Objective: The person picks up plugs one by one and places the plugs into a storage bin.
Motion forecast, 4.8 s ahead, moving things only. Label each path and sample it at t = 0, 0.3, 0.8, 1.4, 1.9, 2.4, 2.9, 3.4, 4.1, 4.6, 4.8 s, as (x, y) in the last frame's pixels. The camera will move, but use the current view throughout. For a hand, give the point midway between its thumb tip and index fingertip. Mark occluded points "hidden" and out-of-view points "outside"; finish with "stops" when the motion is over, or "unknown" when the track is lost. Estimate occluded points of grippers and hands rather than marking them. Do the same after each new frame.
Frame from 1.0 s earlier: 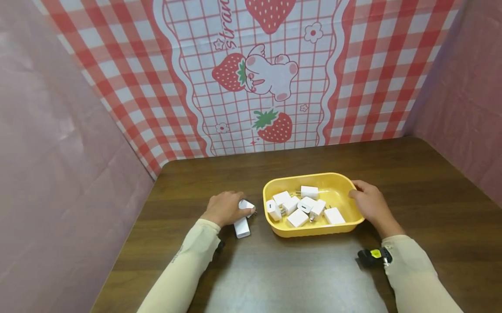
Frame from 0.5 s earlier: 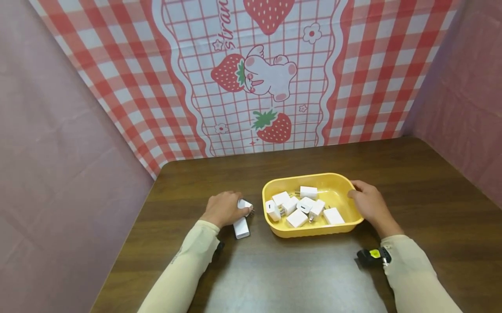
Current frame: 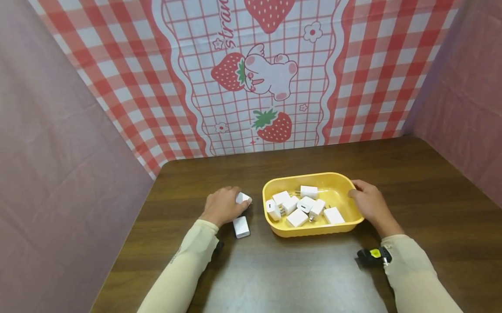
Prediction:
white plug adapter: (244, 199) (244, 196) (243, 189) (262, 181) (290, 184) (317, 188) (328, 189) (334, 196) stops
left hand: (250, 197) (251, 193) (250, 185) (267, 177) (297, 181) (323, 185) (334, 188) (339, 186) (326, 183) (310, 173) (301, 173)

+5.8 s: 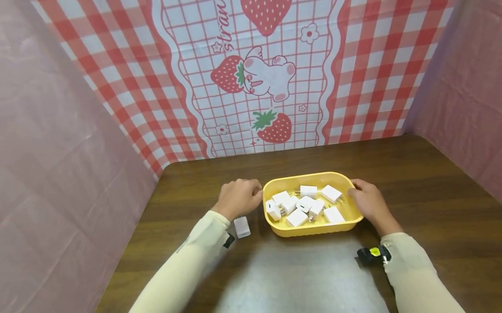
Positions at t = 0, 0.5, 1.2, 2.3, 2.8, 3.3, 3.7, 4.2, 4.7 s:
white plug adapter: (242, 227) (242, 227) (244, 227) (245, 225) (247, 213) (252, 203) (262, 202) (283, 202) (307, 203)
left hand: (266, 191) (255, 211) (250, 225) (248, 225) (251, 215) (258, 205) (268, 203) (288, 205) (310, 206)

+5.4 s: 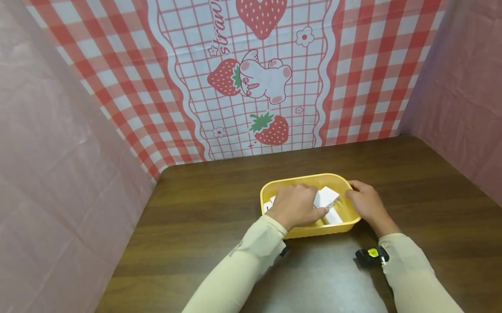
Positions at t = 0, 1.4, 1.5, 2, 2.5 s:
white plug adapter: (322, 202) (345, 210) stops
left hand: (325, 204) (339, 201) (337, 202) (327, 200) (313, 200)

